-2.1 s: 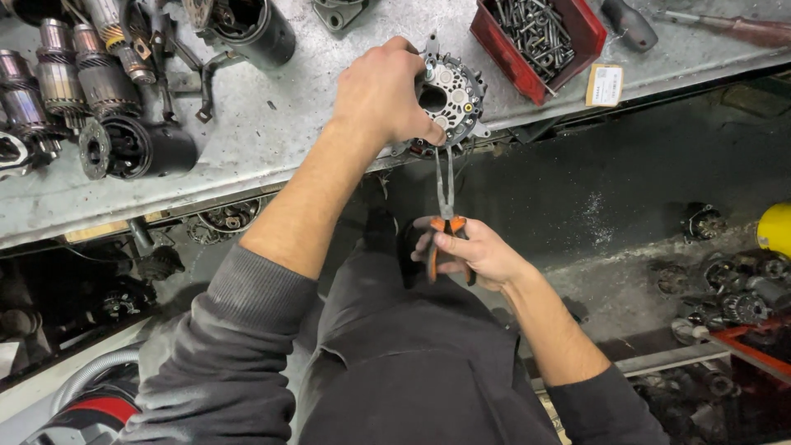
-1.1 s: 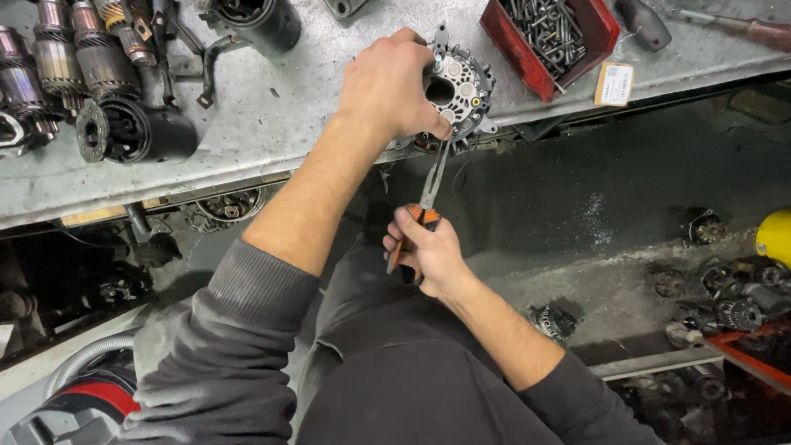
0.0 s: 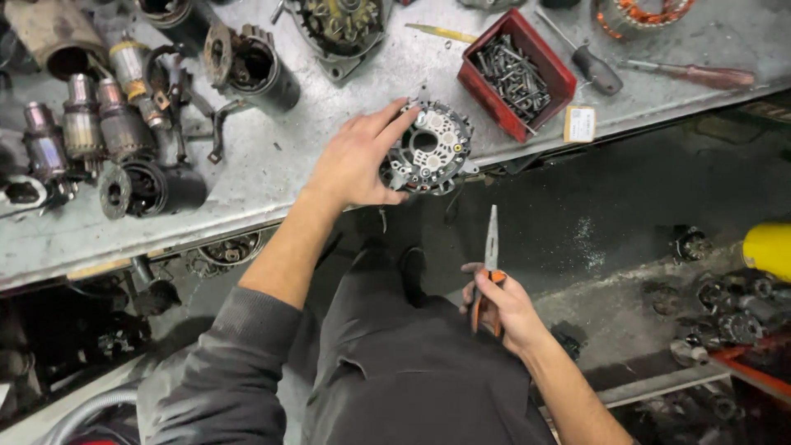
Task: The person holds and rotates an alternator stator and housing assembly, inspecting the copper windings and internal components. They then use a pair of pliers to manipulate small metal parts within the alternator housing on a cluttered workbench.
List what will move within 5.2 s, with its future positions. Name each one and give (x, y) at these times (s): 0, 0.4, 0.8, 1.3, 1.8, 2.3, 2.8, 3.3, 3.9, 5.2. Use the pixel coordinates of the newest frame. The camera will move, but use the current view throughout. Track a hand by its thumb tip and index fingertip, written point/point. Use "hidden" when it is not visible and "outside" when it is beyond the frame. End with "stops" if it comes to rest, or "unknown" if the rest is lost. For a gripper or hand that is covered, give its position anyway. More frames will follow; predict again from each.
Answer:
round alternator housing: (428, 147) (432, 129) (420, 129) (407, 140) (408, 143) (409, 142) (410, 144) stops
orange-handled needle-nose pliers: (489, 272) (472, 261) (428, 251) (410, 241) (410, 233) (409, 231) (409, 232) (414, 231) (448, 229) (412, 238)
left hand: (402, 200)/(416, 106) (431, 169)/(413, 82) (416, 167)/(448, 91) (404, 164)/(435, 115) (405, 161)/(440, 105) (404, 161)/(438, 103) (405, 162)/(441, 105) (405, 163)/(440, 105) (405, 163)/(441, 105) (408, 165)/(431, 113)
right hand: (482, 273)/(467, 270) (463, 267)/(452, 265) (417, 255)/(409, 258) (406, 244)/(396, 244) (403, 239)/(393, 241) (399, 238)/(390, 240) (403, 239)/(394, 242) (408, 237)/(399, 239) (436, 234)/(441, 251) (403, 244)/(394, 247)

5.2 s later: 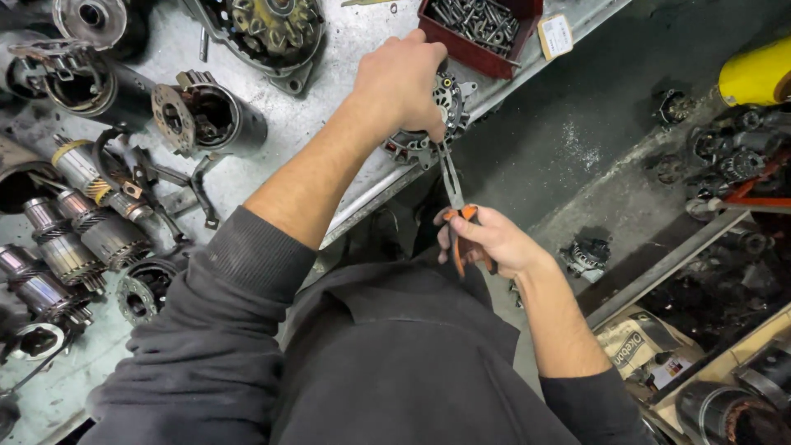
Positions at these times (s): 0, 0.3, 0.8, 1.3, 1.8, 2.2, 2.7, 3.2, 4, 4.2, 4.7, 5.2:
orange-handled needle-nose pliers: (459, 209) (461, 207) (462, 208) (465, 208) (470, 206) (468, 207) (466, 209) (467, 204) (500, 164) (485, 186) (454, 213) (459, 215)
right hand: (454, 219)/(442, 224) (455, 216)/(443, 223) (458, 218)/(443, 225) (459, 218)/(443, 225) (469, 215)/(458, 225) (467, 220)/(451, 223) (466, 222)/(449, 224) (464, 216)/(454, 222) (494, 191)/(513, 194) (481, 220)/(492, 218) (443, 231)/(441, 233) (453, 226)/(439, 227)

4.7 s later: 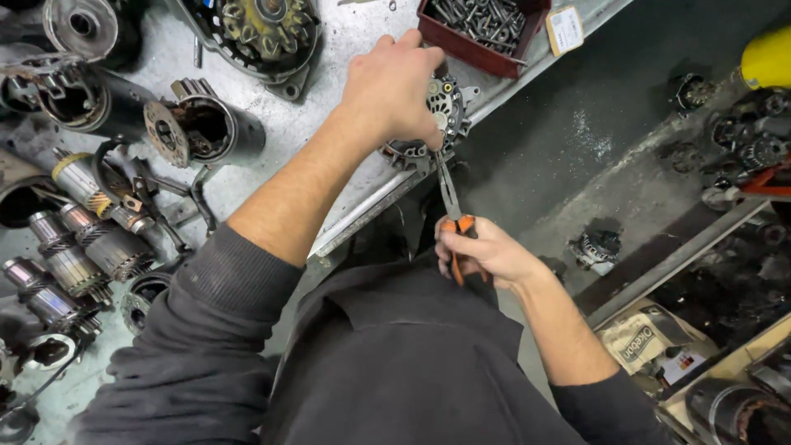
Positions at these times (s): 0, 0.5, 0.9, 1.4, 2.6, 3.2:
round alternator housing: (429, 120) (430, 119) (431, 120) (430, 120) (431, 118) (394, 107)
orange-handled needle-nose pliers: (455, 219) (460, 220) (454, 214) (437, 219) (493, 250) (507, 238)
left hand: (428, 145)/(433, 68) (434, 141)/(436, 71) (433, 140)/(434, 71) (430, 140)/(431, 74) (436, 180)/(433, 71) (345, 137)/(398, 76)
right hand: (444, 238)/(441, 239) (453, 233)/(440, 232) (446, 226)/(435, 226) (431, 225)/(415, 226) (488, 259)/(470, 247) (499, 240)/(488, 235)

